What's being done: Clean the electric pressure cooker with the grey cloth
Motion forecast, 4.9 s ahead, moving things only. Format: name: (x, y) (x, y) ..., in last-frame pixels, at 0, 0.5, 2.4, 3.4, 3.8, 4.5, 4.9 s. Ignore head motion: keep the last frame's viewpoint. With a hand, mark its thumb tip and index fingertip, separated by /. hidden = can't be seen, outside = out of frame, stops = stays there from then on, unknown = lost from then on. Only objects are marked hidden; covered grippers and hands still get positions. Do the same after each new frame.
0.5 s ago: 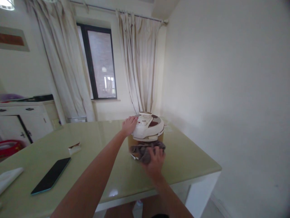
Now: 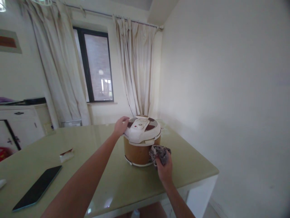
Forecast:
grey cloth: (159, 154) (159, 151) (157, 141) (132, 116) (123, 117) (126, 127) (124, 123)
brown and white electric pressure cooker: (142, 142) hidden (135, 137) stops
right hand: (156, 156)/(159, 150) (157, 148)/(158, 147) (157, 135)/(159, 134) (129, 122)/(133, 117) (121, 123)/(119, 108) (133, 118)/(131, 114) (136, 117)/(132, 115)

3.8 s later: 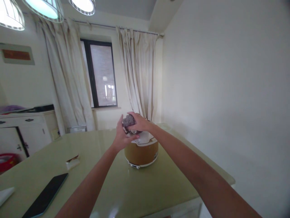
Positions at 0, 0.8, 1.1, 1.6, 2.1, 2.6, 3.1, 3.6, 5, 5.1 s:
grey cloth: (129, 122) (132, 133) (130, 129) (143, 131) (138, 130) (131, 157) (148, 161) hidden hidden (116, 130)
left hand: (138, 134)/(122, 115) (136, 136)/(133, 128) (132, 130)/(131, 123) (140, 138)/(143, 126) (140, 135)/(138, 126) (134, 159)/(130, 154) (143, 165)/(149, 158) unknown
right hand: (127, 129)/(125, 114) (139, 123)/(137, 119) (141, 122)/(137, 120) (143, 119)/(138, 119) (142, 118)/(137, 120) (141, 123)/(138, 119) stops

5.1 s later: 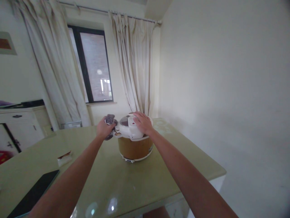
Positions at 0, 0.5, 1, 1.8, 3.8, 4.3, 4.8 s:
grey cloth: (110, 125) (128, 122) (124, 126) (122, 132) (125, 157) (149, 152) (113, 144)
left hand: (115, 123)/(111, 118) (128, 126)/(130, 117) (128, 122)/(124, 117) (127, 130)/(124, 125) (129, 153)/(125, 150) (145, 154)/(149, 147) (114, 138)/(111, 137)

